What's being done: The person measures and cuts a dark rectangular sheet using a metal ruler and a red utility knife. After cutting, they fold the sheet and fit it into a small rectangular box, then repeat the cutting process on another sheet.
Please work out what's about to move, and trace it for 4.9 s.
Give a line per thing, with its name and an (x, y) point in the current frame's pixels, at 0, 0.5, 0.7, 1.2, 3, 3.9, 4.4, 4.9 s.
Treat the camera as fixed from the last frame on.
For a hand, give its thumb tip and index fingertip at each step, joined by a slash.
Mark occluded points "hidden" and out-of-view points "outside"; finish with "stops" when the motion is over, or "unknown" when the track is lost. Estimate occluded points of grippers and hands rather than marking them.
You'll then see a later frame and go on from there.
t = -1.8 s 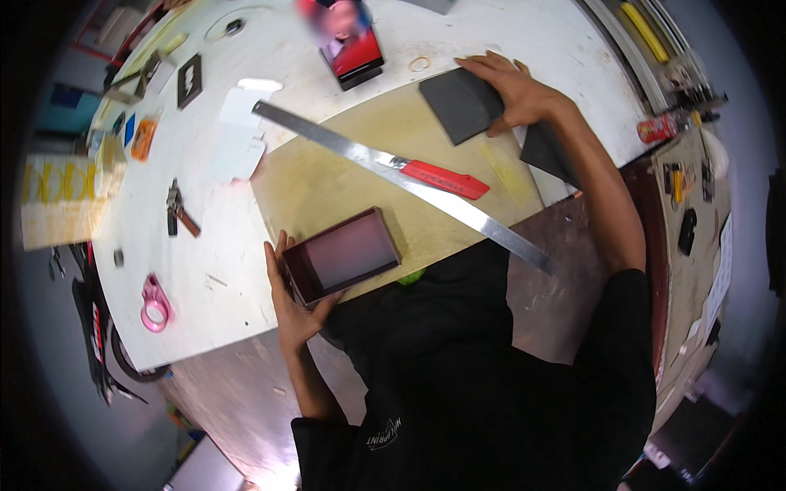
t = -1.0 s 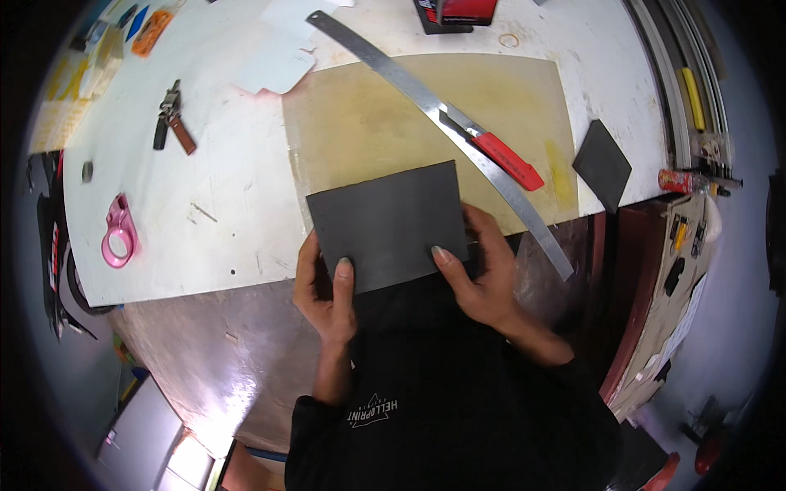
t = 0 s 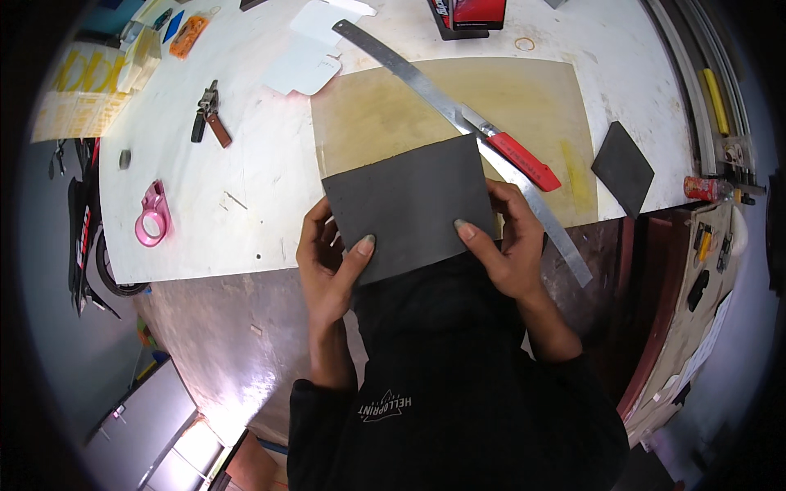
dark rectangular foam sheet: (410, 209) (422, 230) (421, 224) (394, 162) stops
small dark box with beige base: hidden (410, 177) (405, 182) (400, 199) (410, 215) (429, 218) (433, 214) (402, 215)
left hand: (370, 238)/(337, 195) (379, 221)/(332, 185) (379, 226)/(347, 200) (375, 246)/(341, 217) (359, 259)/(353, 245) (380, 263)/(360, 241) (385, 257)/(363, 233) (355, 262)/(332, 232)
right hand: (458, 228)/(477, 183) (473, 220)/(483, 159) (460, 230)/(474, 175) (440, 240)/(470, 190) (467, 227)/(473, 193) (486, 226)/(498, 196) (495, 224)/(502, 197) (455, 234)/(468, 190)

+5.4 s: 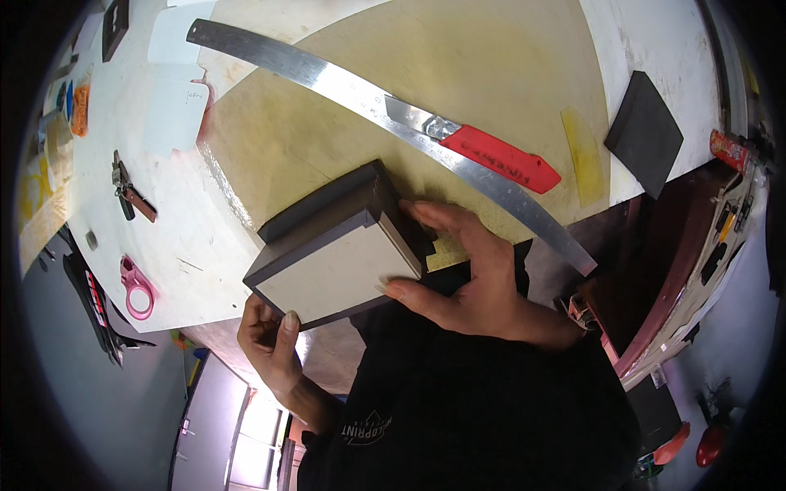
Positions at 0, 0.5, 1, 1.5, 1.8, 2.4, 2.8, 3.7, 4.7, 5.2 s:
small dark box with beige base: (335, 258) (333, 258) (339, 256) (367, 251) (369, 236) (364, 235) (344, 249) (321, 255) (347, 234) (350, 239)
left hand: (291, 314)/(274, 283) (288, 313)/(279, 287) (299, 312)/(291, 289) (331, 301)/(284, 263) (343, 299)/(280, 255) (332, 299)/(274, 245) (319, 287)/(268, 240) (314, 282)/(263, 228) (359, 244)/(323, 199) (364, 247)/(334, 208)
right hand: (392, 288)/(414, 211) (391, 287)/(411, 220) (397, 279)/(417, 218) (434, 251)/(443, 196) (460, 235)/(467, 183) (459, 228)/(464, 178) (418, 239)/(402, 141) (326, 271)/(296, 194) (358, 253)/(349, 206) (355, 257)/(350, 212)

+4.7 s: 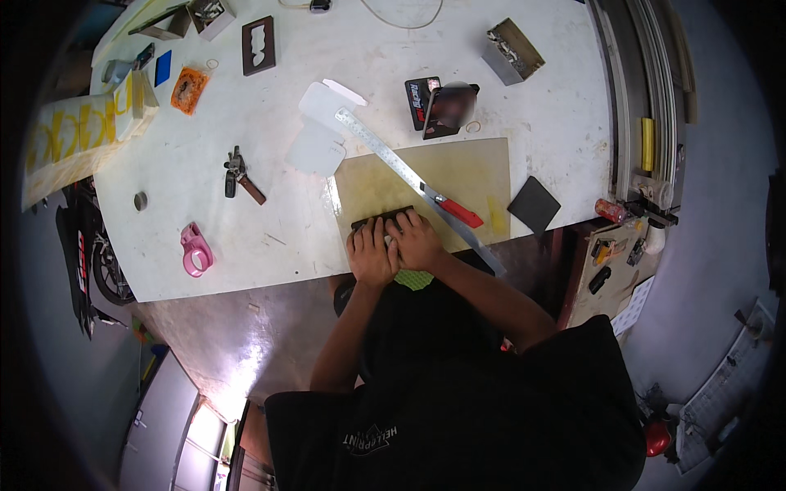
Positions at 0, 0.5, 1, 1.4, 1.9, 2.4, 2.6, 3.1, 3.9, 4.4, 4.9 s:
small dark box with beige base: (388, 236) (389, 237) (388, 238) (388, 237) (388, 238) (388, 239) (388, 239) (389, 240) (386, 245) (519, 164) (503, 184)
long metal ruler: (419, 185) (419, 185) (419, 185) (419, 185) (419, 185) (419, 185) (419, 185) (419, 185) (419, 185) (419, 185) (434, 194)
left hand: (395, 240)/(380, 217) (395, 243)/(381, 223) (393, 240)/(381, 220) (393, 238)/(380, 219) (393, 237)/(381, 218) (393, 236)/(380, 216) (392, 235)/(380, 214) (391, 236)/(379, 214) (343, 250)/(316, 227) (384, 260)/(349, 219) (383, 257)/(351, 220)
right hand: (391, 246)/(390, 223) (390, 247)/(392, 226) (391, 243)/(391, 223) (391, 241)/(391, 222) (393, 240)/(390, 219) (391, 240)/(390, 220) (391, 239)/(390, 220) (392, 239)/(390, 219) (400, 257)/(384, 214) (511, 173)/(546, 152) (489, 237)/(509, 226)

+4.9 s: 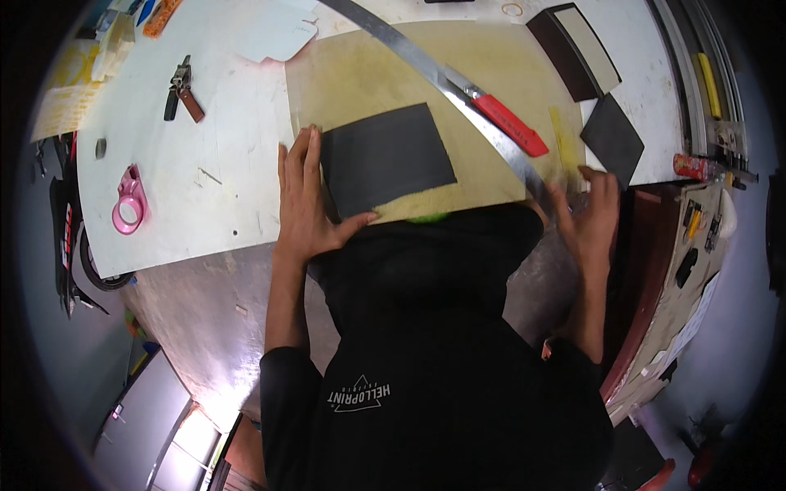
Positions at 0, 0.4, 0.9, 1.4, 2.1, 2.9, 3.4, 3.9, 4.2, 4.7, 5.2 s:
long metal ruler: (463, 98) (457, 92) (468, 106) (399, 134) (401, 137) (413, 135) (413, 134) (411, 134) (411, 133) (410, 133) (411, 140)
left hand: (376, 213)/(314, 127) (371, 206)/(314, 125) (377, 205)/(320, 130) (416, 158)/(401, 113) (412, 153)/(403, 111) (420, 155)/(407, 111) (419, 155)/(406, 111) unknown
right hand: (555, 182)/(586, 163) (533, 219)/(545, 205) (491, 265)/(507, 255) (467, 295)/(482, 275) (467, 296)/(482, 274) (469, 292)/(485, 274) (470, 288)/(487, 271) (470, 288)/(486, 270) (470, 289)/(486, 269) (469, 287)/(486, 268) (496, 217)/(530, 191)

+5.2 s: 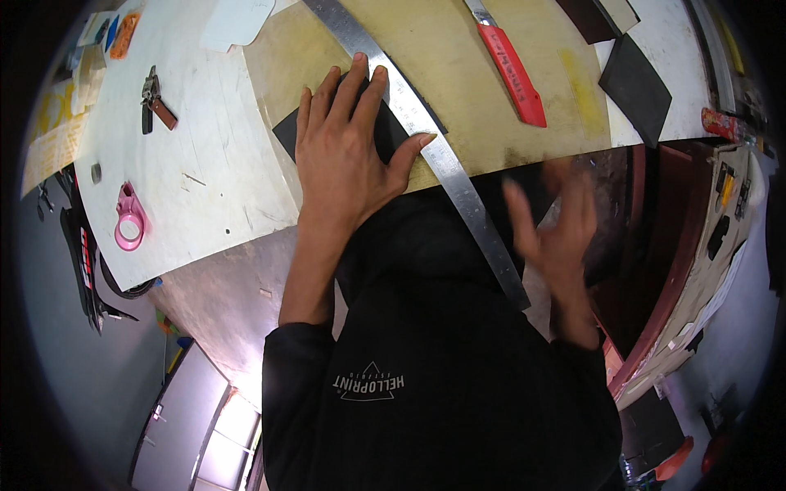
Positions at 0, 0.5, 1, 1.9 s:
red utility knife: (507, 60) (479, 81) (421, 90) (410, 79)
right hand: (505, 185)/(544, 153) (484, 114)/(488, 72) (446, 143)/(429, 81) (448, 153)/(420, 82)

